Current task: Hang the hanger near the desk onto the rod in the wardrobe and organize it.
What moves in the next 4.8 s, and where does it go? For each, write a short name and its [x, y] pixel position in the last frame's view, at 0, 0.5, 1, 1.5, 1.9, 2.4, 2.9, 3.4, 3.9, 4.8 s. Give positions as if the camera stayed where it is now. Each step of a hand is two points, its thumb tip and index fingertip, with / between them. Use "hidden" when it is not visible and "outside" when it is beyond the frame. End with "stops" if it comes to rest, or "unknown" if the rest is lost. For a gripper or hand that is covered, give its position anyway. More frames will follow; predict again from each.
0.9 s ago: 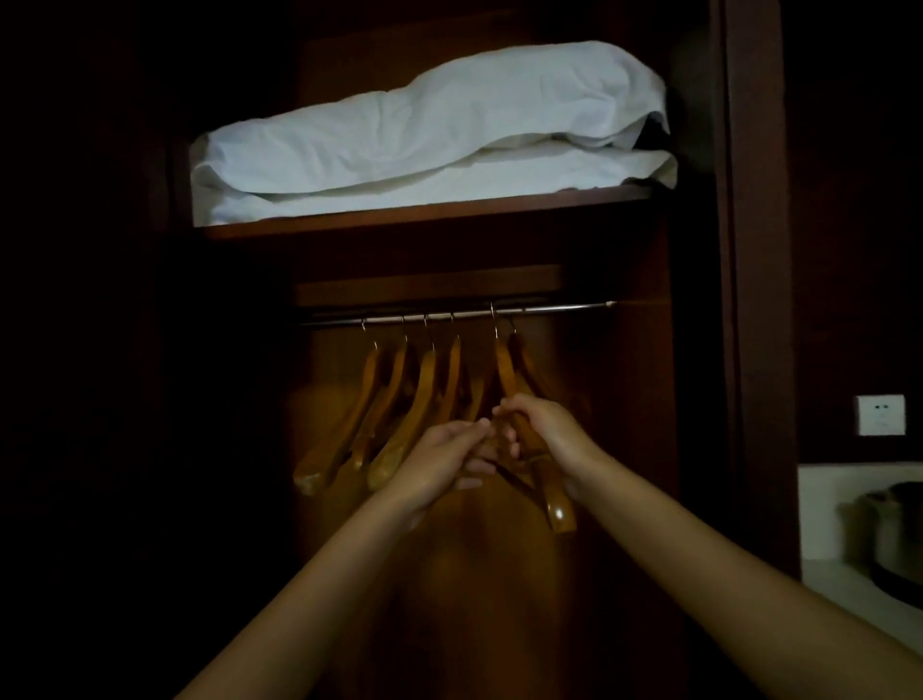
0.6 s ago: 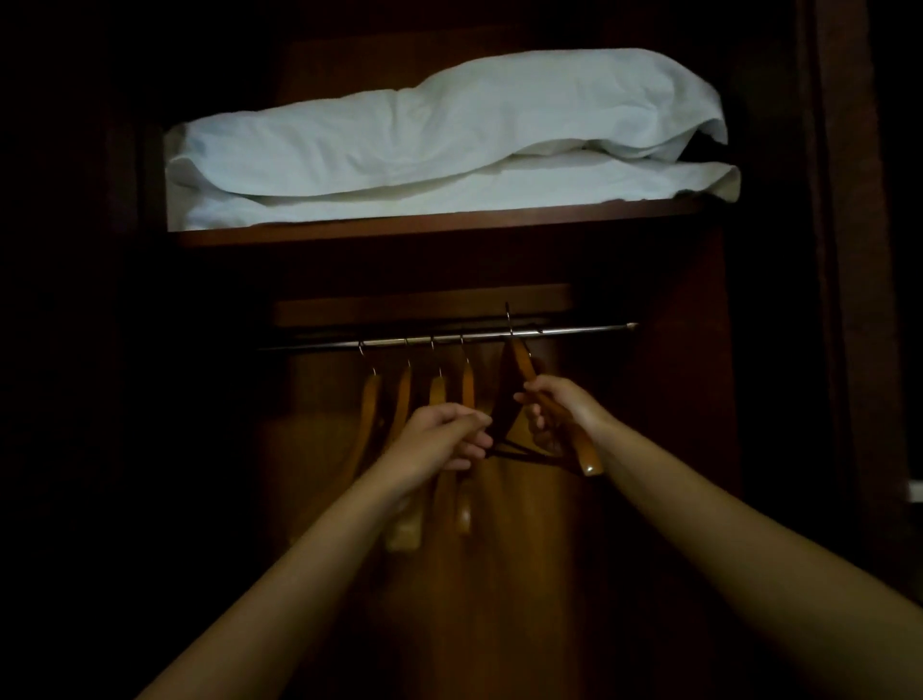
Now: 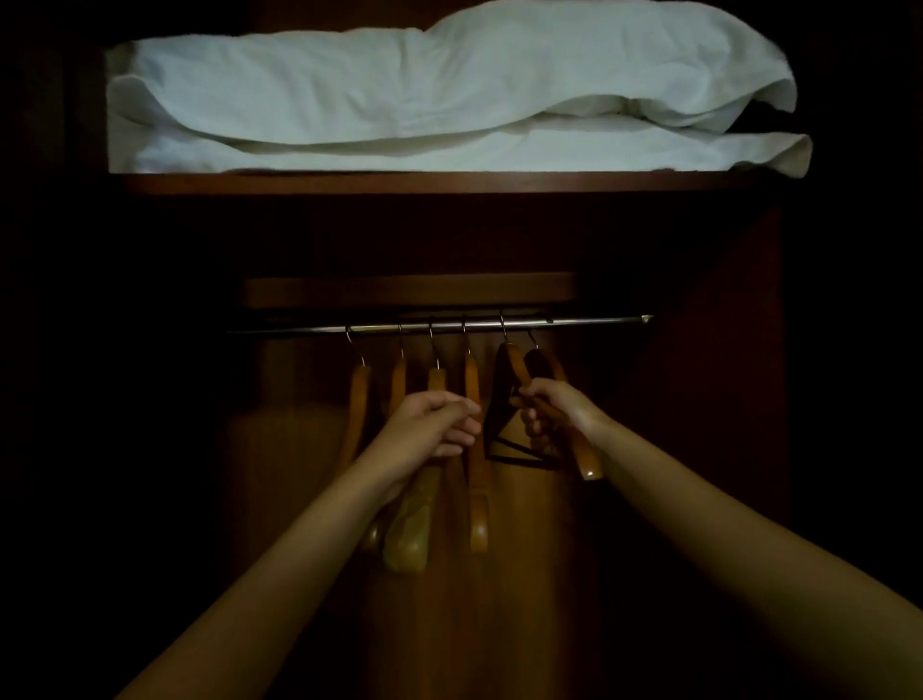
wooden hanger with crossbar: [528, 390] [530, 411] [524, 423] stops
wooden hanger with crossbar: [555, 369] [555, 369] [555, 369] [580, 409] [573, 408] [581, 400] [580, 388] [624, 498] [679, 592] hidden
left hand: [469, 399]/[483, 407] [465, 421]/[482, 428] [461, 414]/[477, 419] [467, 414]/[477, 414] [465, 415]/[470, 411] [521, 400]/[533, 399] [577, 395]/[583, 393] [639, 451]/[614, 451] [686, 534]/[668, 508] [268, 597]/[311, 557]
right hand: [520, 390]/[512, 402] [516, 424]/[514, 432] [521, 414]/[527, 426] [574, 425]/[593, 406] [573, 420]/[570, 426] [577, 412]/[580, 426] [575, 393]/[581, 405] [631, 512]/[630, 527] [718, 658]/[663, 580] unknown

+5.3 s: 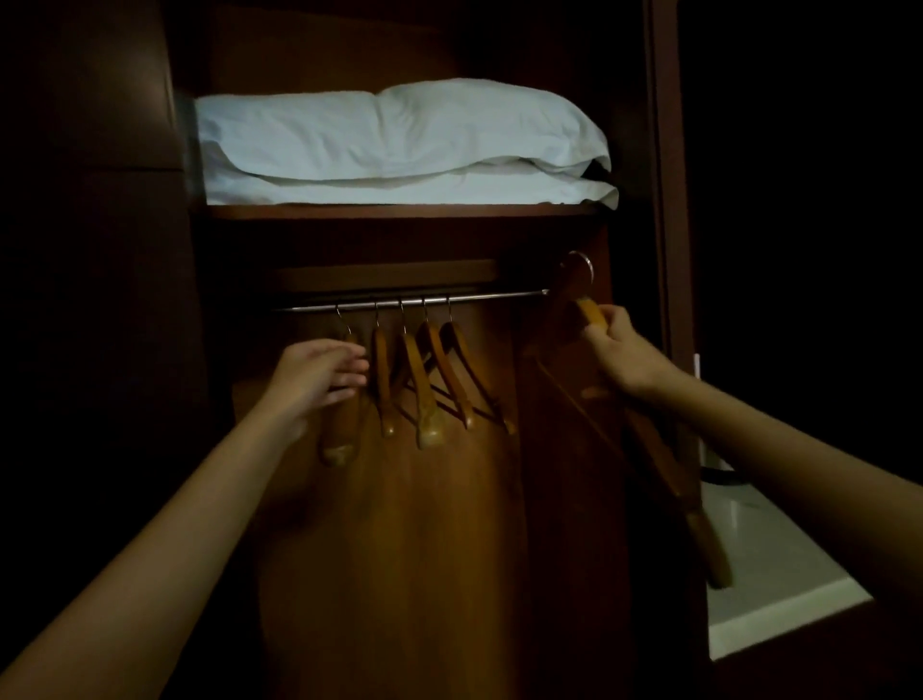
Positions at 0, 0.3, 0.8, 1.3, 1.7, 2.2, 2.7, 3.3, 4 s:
wooden hanger with crossbar: [613, 368] [556, 362] [504, 344] [494, 353] [487, 355] [485, 358] [471, 364] stops
wide-shouldered wooden hanger: [345, 408] [345, 408] [345, 408] [347, 391] [349, 395] [371, 399] [382, 398] [393, 396] [399, 388]
slim wooden hanger: [382, 372] [382, 372] [382, 372] [382, 372] [382, 372] [397, 370] [409, 370] [420, 370] [430, 363]
pale wide wooden hanger: [420, 378] [420, 378] [420, 378] [420, 378] [420, 378] [420, 378] [426, 384] [434, 382] [443, 374]
left hand: [351, 346]/[367, 348] [345, 327]/[363, 328] [343, 328]/[359, 332] [353, 331]/[333, 333] [360, 334]/[354, 335] [378, 339]/[364, 332] [397, 338]/[380, 331] [409, 335]/[389, 330] [428, 373]/[428, 377]
right hand: [577, 324]/[587, 302] [524, 317]/[532, 309] [483, 306]/[478, 319] [474, 321]/[469, 329] [467, 323]/[470, 326] [464, 332]/[460, 323] [452, 331]/[447, 325] [447, 328]/[446, 321] [451, 363]/[447, 361]

